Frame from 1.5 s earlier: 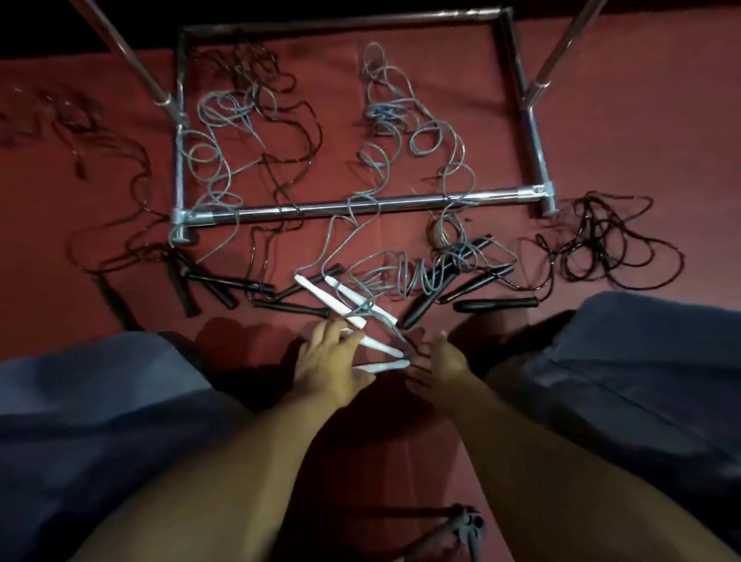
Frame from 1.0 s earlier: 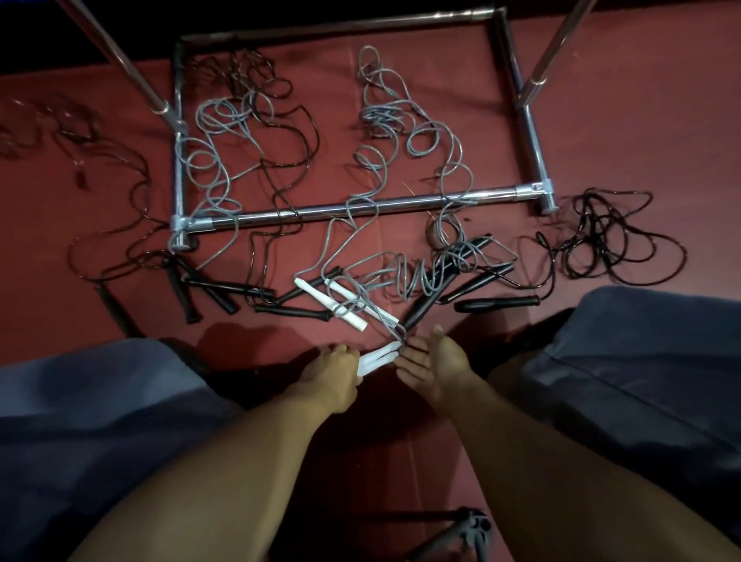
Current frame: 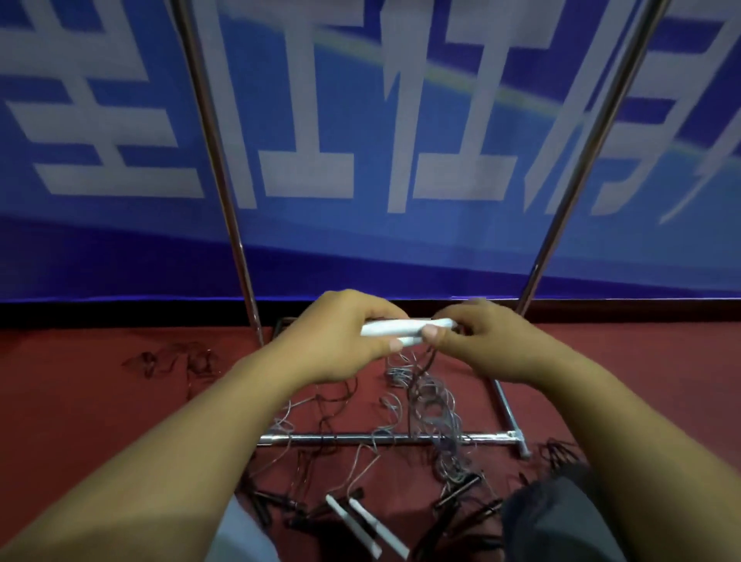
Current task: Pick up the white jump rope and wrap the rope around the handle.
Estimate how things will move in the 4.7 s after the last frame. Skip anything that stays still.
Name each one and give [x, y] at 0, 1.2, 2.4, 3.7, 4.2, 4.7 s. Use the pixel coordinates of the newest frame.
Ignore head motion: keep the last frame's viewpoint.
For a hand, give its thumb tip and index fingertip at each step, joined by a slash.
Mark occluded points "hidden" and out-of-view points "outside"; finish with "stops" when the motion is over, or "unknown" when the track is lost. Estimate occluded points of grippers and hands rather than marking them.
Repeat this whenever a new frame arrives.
white-handled jump rope with gray cord: [396, 330] [357, 278] [344, 312] [391, 357] [390, 347] [407, 342]
left hand: [404, 341]/[414, 322] [361, 232]/[388, 247] [389, 252]/[390, 296] [430, 390]/[396, 385] [438, 363]/[407, 382] [417, 315]/[407, 376]
right hand: [424, 328]/[431, 338] [391, 298]/[378, 328] [428, 308]/[446, 325] [413, 321]/[408, 338] [423, 303]/[417, 321] [444, 293]/[440, 308]

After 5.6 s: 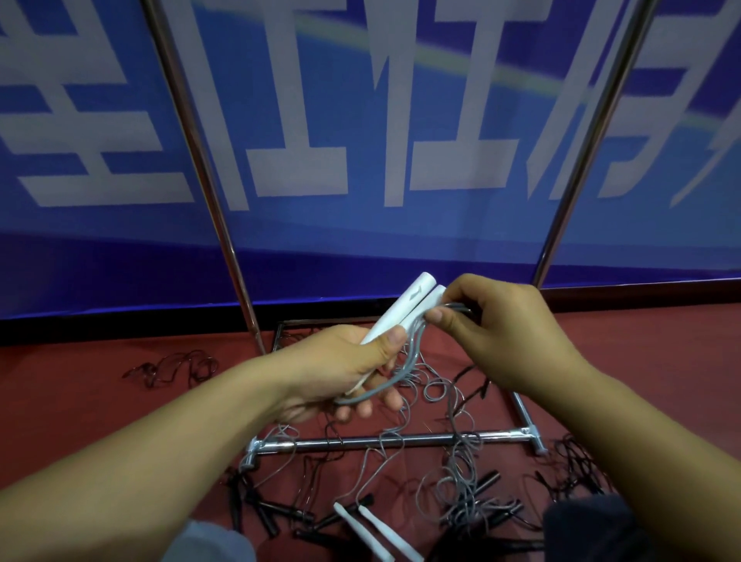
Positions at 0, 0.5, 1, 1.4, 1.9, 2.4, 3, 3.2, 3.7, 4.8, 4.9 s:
white-handled jump rope with gray cord: [388, 331] [389, 340] [425, 391] [441, 409] [395, 303] [360, 292] [359, 305] [365, 309] [367, 322] [415, 412] [419, 412]
left hand: [407, 325]/[395, 364] [416, 347]/[396, 377] [436, 422]/[401, 433] unknown
right hand: [427, 311]/[444, 315] [430, 310]/[479, 319] [422, 340]/[447, 334] [406, 342]/[416, 340] [406, 312]/[422, 347] [416, 332]/[418, 348] [402, 320]/[433, 362] [402, 334]/[444, 371] [417, 354]/[447, 369] [395, 352]/[420, 348] [396, 351]/[427, 349]

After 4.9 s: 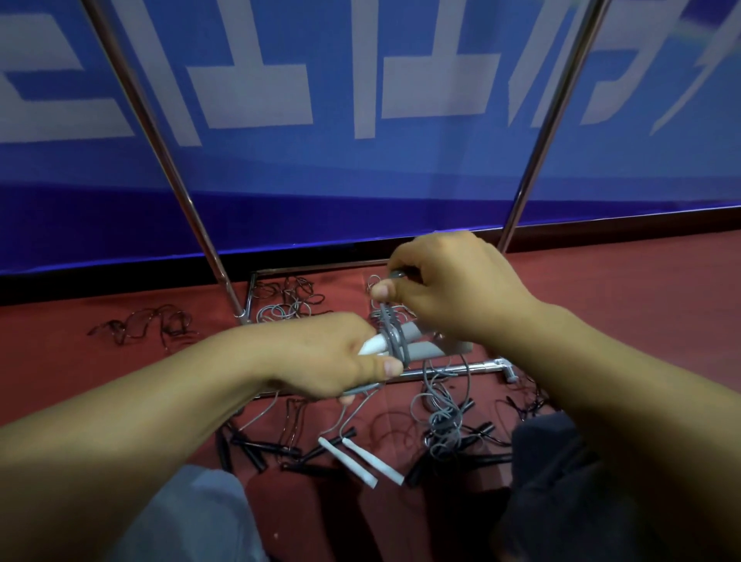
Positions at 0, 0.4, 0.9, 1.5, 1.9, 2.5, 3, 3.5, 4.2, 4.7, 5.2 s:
white-handled jump rope with gray cord: [391, 344] [397, 335] [416, 368] [424, 315] [365, 205] [309, 181] [315, 192] [310, 196] [315, 211] [329, 236] [382, 304]
left hand: [403, 360]/[359, 385] [408, 351]/[375, 384] [423, 388]/[370, 408] [438, 333]/[418, 364] [375, 207]/[387, 248] [318, 177]/[334, 215] [324, 192]/[333, 230] [321, 195]/[328, 232] [324, 219]/[321, 251] [340, 251]/[324, 276] [388, 322]/[347, 344]
right hand: [365, 282]/[399, 281] [382, 263]/[398, 269] [353, 301]/[369, 301] [387, 283]/[409, 284] [399, 219]/[417, 247] [431, 224]/[431, 237] [428, 199]/[457, 241] [418, 220]/[438, 246] [416, 217]/[428, 257] [353, 270]/[405, 293] [384, 249]/[405, 260]

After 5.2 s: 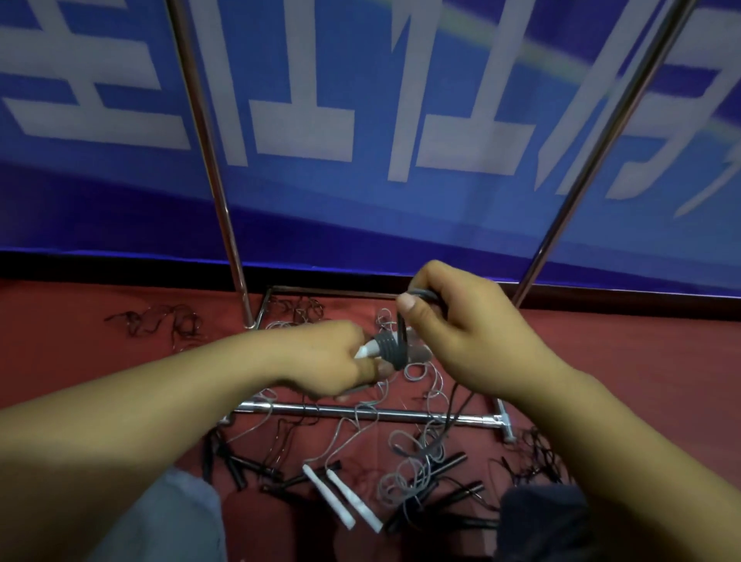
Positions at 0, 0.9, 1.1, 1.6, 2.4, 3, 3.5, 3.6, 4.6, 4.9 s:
white-handled jump rope with gray cord: [390, 348] [417, 393] [427, 394] [402, 371] [426, 309] [367, 226] [352, 234] [354, 238] [344, 235] [359, 263]
left hand: [393, 365]/[350, 380] [419, 406]/[387, 430] [432, 407]/[423, 437] [396, 387]/[363, 389] [446, 327]/[420, 364] [373, 231]/[375, 267] [358, 244]/[354, 273] [359, 246]/[353, 274] [348, 248]/[337, 270] [361, 280]/[336, 292]
right hand: [401, 298]/[418, 311] [395, 332]/[414, 330] [400, 331]/[418, 326] [383, 319]/[403, 322] [404, 302]/[413, 312] [418, 247]/[427, 267] [440, 266]/[447, 298] [444, 269]/[443, 298] [425, 287]/[444, 325] [408, 283]/[429, 316]

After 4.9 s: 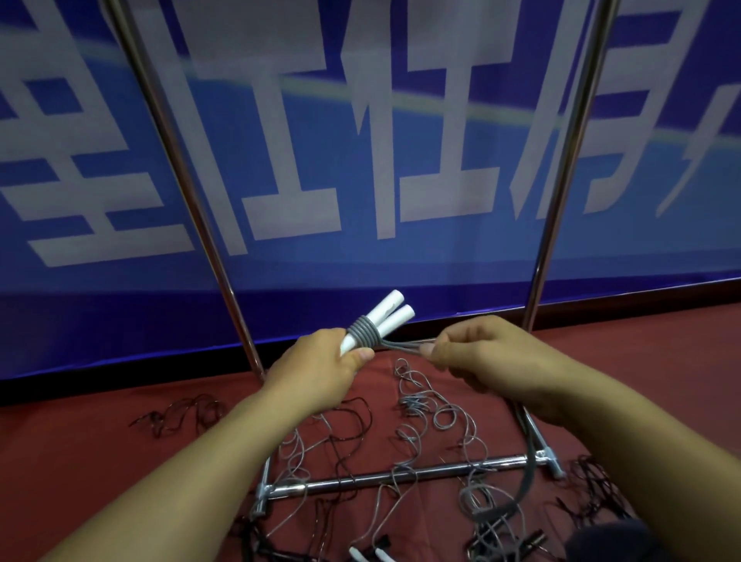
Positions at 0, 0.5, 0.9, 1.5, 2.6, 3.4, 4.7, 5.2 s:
white-handled jump rope with gray cord: [365, 333] [430, 415] [437, 424] [445, 418] [430, 337] [380, 295] [354, 293] [390, 358]
left hand: [370, 345]/[349, 362] [430, 435]/[395, 445] [435, 447]/[391, 443] [443, 443]/[405, 454] [436, 360]/[440, 390] [382, 307]/[395, 340] [355, 304]/[350, 333] [394, 373]/[370, 391]
right hand: [413, 346]/[439, 374] [426, 353]/[443, 363] [419, 364]/[439, 369] [429, 334]/[447, 347] [442, 335]/[452, 351] [455, 321]/[462, 338] [448, 304]/[469, 343] [435, 304]/[442, 352]

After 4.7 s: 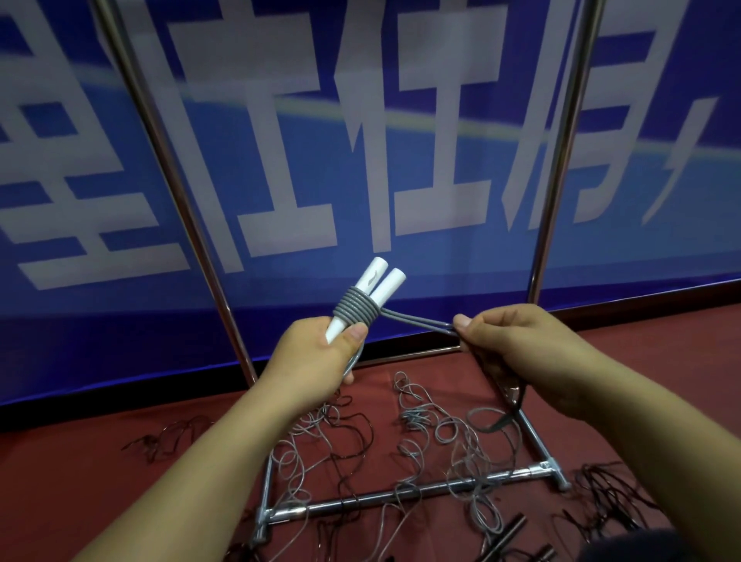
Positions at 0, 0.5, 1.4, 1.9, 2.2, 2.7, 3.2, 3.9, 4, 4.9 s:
white-handled jump rope with gray cord: [355, 309] [393, 373] [452, 433] [461, 447] [470, 440] [378, 300] [354, 295] [354, 302] [355, 304] [357, 324]
left hand: [357, 320]/[352, 349] [397, 388]/[374, 407] [447, 455]/[405, 456] [452, 475]/[404, 471] [462, 470]/[429, 486] [383, 320]/[403, 349] [358, 311]/[375, 341] [352, 316]/[361, 347] [352, 317]/[361, 348] [357, 335]/[352, 367]
right hand: [450, 317]/[473, 357] [438, 318]/[446, 366] [440, 363]/[457, 393] [431, 384]/[456, 404] [444, 392]/[444, 395] [434, 349]/[441, 370] [445, 338]/[453, 358] [466, 308]/[479, 330] [469, 310]/[479, 334] [447, 331]/[453, 345]

